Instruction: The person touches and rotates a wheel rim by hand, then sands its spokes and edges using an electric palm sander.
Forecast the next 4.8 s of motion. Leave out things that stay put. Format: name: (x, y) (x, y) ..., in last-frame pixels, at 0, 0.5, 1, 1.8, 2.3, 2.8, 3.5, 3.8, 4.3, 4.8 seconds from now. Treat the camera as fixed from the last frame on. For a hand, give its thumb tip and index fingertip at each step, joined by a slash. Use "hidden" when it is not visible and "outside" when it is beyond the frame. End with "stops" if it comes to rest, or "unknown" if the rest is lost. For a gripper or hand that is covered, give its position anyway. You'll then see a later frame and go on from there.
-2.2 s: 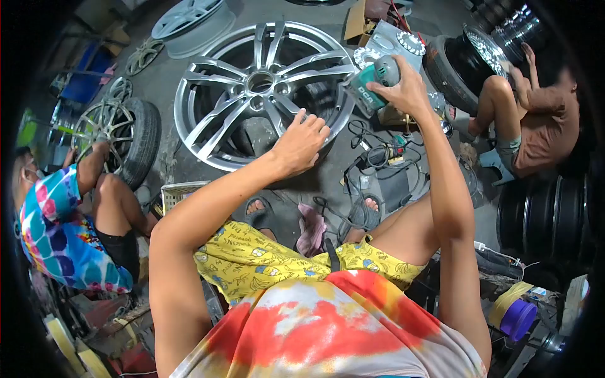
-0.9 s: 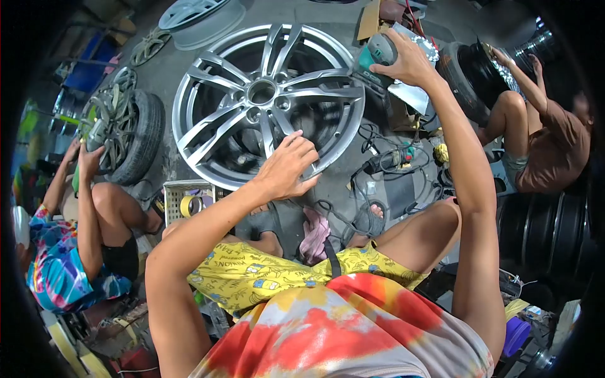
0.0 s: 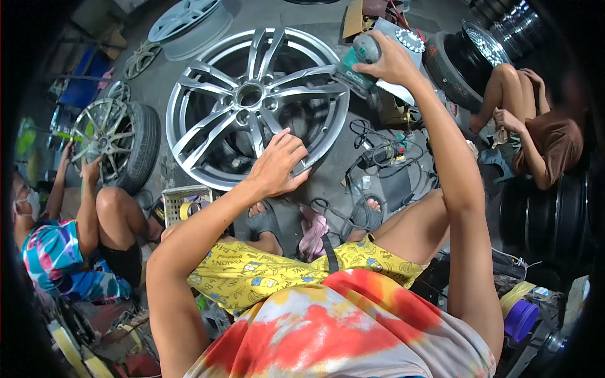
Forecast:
teal and gray electric palm sander: (358, 64) (367, 114) (350, 48) (348, 46) (378, 115) (396, 119) (378, 79) (357, 53) (340, 35) (336, 41)
left hand: (306, 169)/(304, 153) (303, 104)/(296, 81) (321, 101)/(297, 68) (322, 101)/(298, 69) (321, 94)/(302, 63) (347, 100)/(345, 69) (304, 62)/(299, 74) stops
right hand: (356, 65)/(367, 32) (366, 119)/(387, 89) (347, 45)/(363, 19) (343, 47)/(349, 17) (376, 123)/(384, 86) (396, 128)/(401, 93) (376, 83)/(390, 52) (353, 52)/(359, 22) (339, 41)/(343, 11) (332, 39)/(340, 12)

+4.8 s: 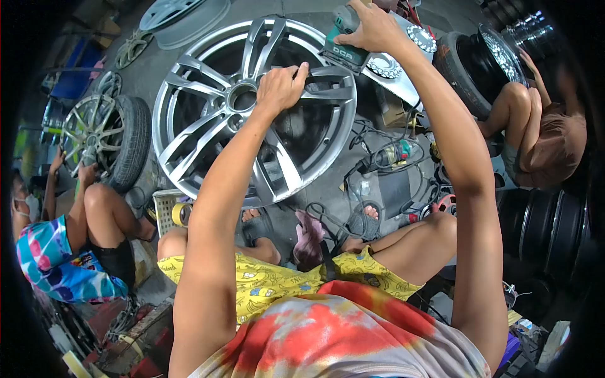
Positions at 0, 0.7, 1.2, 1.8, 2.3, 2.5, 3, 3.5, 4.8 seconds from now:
teal and gray electric palm sander: (346, 40) (337, 32) (343, 39) (351, 51) (360, 60) (374, 92) (368, 86) (373, 77) (372, 68)
left hand: (307, 65)/(298, 75) (296, 60)/(292, 72) (298, 60)/(294, 73) (296, 60)/(295, 73) stops
right hand: (342, 38)/(353, 6) (326, 18)/(361, 1) (333, 25)/(371, 6) (345, 36)/(382, 23) (356, 45)/(393, 31) (372, 85)/(404, 59) (362, 79)/(379, 40) (370, 73)/(382, 34) (370, 70)/(387, 34)

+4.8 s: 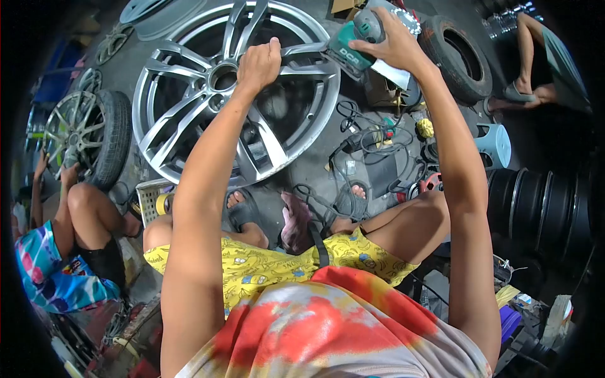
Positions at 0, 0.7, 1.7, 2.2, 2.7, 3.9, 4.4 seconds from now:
teal and gray electric palm sander: (356, 43) (340, 91) (348, 31) (351, 102) hidden (337, 140) (319, 152)
right hand: (355, 45)/(371, 11) (338, 98)/(349, 53) (347, 24)/(365, 8) (342, 112)/(371, 70) unknown

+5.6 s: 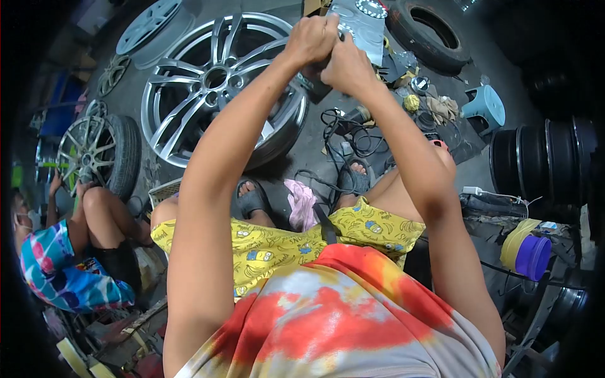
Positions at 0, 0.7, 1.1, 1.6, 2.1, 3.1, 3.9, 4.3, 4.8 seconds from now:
teal and gray electric palm sander: (318, 74) (294, 98) (315, 68) (314, 75) (313, 74) (300, 104) (281, 138) (314, 94) (316, 50)
left hand: (337, 17)/(332, 28) (302, 48)/(304, 72) (323, 11)/(321, 26) (320, 13)/(320, 31) (322, 15)/(321, 32) (308, 42)/(310, 63) (318, 132)/(309, 132) (362, 56)/(348, 63) (332, 8)/(327, 11)
right hand: (324, 68)/(335, 46) (293, 121)/(305, 82) (320, 65)/(321, 33) (317, 71)/(320, 36) (314, 75)/(322, 42) (294, 107)/(310, 60) (278, 161)/(301, 129) (321, 88)/(349, 54) (310, 49)/(329, 21)

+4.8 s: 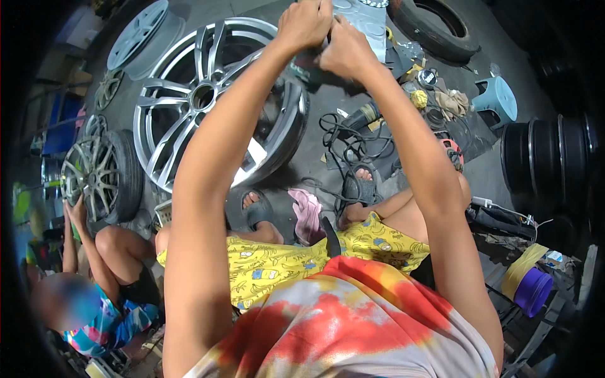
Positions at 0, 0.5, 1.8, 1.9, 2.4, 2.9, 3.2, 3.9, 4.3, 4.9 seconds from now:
teal and gray electric palm sander: (310, 59) (314, 54) (293, 112) (292, 114) (309, 83) (315, 100) (312, 106) (310, 118) (319, 127) (309, 127)
left hand: (324, 7)/(319, 11) (327, 5)/(319, 10) (295, 42)/(299, 58) (293, 40)/(297, 57) (326, 21)/(317, 26) (327, 94)/(319, 51) (326, 119)/(325, 69) (318, 138)/(319, 79) (318, 154)/(318, 77) (305, 164)/(307, 82)
right hand: (302, 60)/(323, 23) (298, 60)/(317, 13) (288, 112)/(299, 61) (289, 111)/(298, 60) (302, 75)/(317, 37) (313, 114)/(333, 58) (305, 124)/(330, 69) (303, 139)/(321, 86) (310, 140)/(339, 87) (300, 143)/(332, 84)

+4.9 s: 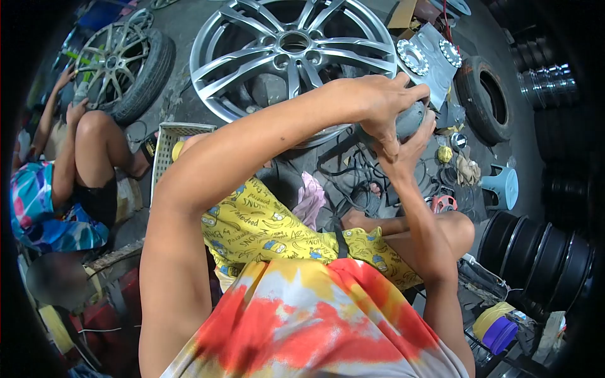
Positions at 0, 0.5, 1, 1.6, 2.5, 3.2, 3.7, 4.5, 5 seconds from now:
teal and gray electric palm sander: (395, 125) (386, 123) (388, 106) (390, 112) (415, 86) (376, 143) (419, 77) (421, 80) (405, 108)
left hand: (385, 151)/(419, 91) (379, 144)/(408, 97) (380, 128)/(417, 92) (383, 137)/(415, 95) (424, 102)/(439, 67) (387, 158)/(407, 116) (436, 95)/(444, 64) (441, 102)/(445, 68) (416, 124)/(431, 87)
right hand: (371, 133)/(426, 104) (365, 125)/(407, 105) (377, 118)/(409, 99) (362, 122)/(412, 98) (386, 92)/(431, 78) (360, 142)/(392, 112) (400, 83)/(436, 69) (400, 85)/(436, 69) (387, 112)/(423, 92)

